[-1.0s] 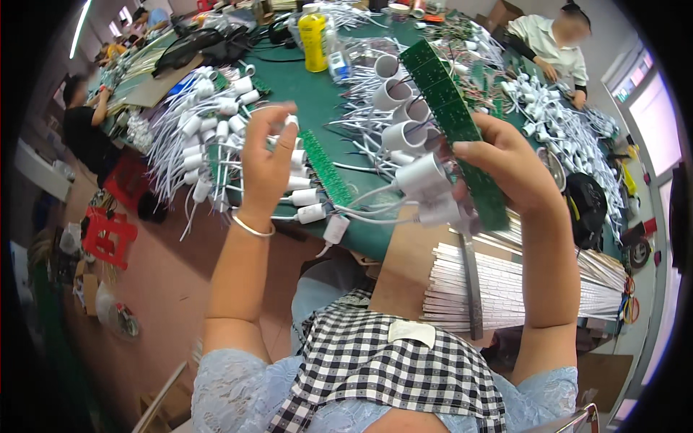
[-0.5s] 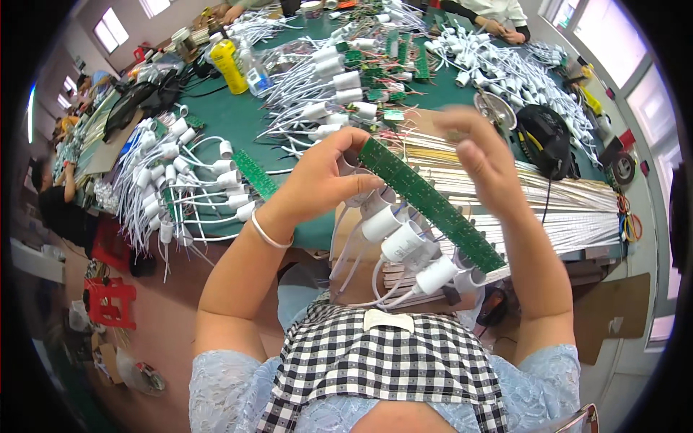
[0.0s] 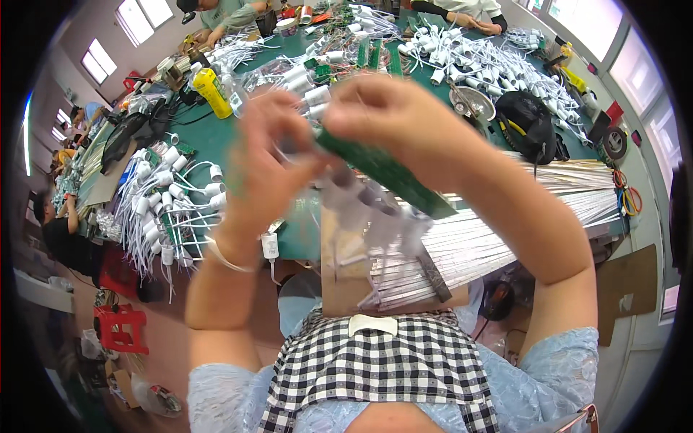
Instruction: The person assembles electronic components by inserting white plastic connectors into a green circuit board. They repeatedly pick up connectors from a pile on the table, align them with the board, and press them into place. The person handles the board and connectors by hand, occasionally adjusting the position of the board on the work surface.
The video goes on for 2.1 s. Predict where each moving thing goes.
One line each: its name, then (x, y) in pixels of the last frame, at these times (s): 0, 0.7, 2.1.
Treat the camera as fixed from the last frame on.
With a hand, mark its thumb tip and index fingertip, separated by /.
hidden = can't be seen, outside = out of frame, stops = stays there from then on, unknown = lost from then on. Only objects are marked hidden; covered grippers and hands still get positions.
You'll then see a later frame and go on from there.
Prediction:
green circuit board with white connectors and wires: (376, 184) (344, 203) (336, 231)
left hand: (328, 152)/(296, 92) (321, 234)/(324, 220) (315, 263)/(321, 258)
right hand: (320, 120)/(323, 121) (342, 247)/(343, 237) (363, 286)/(331, 267)

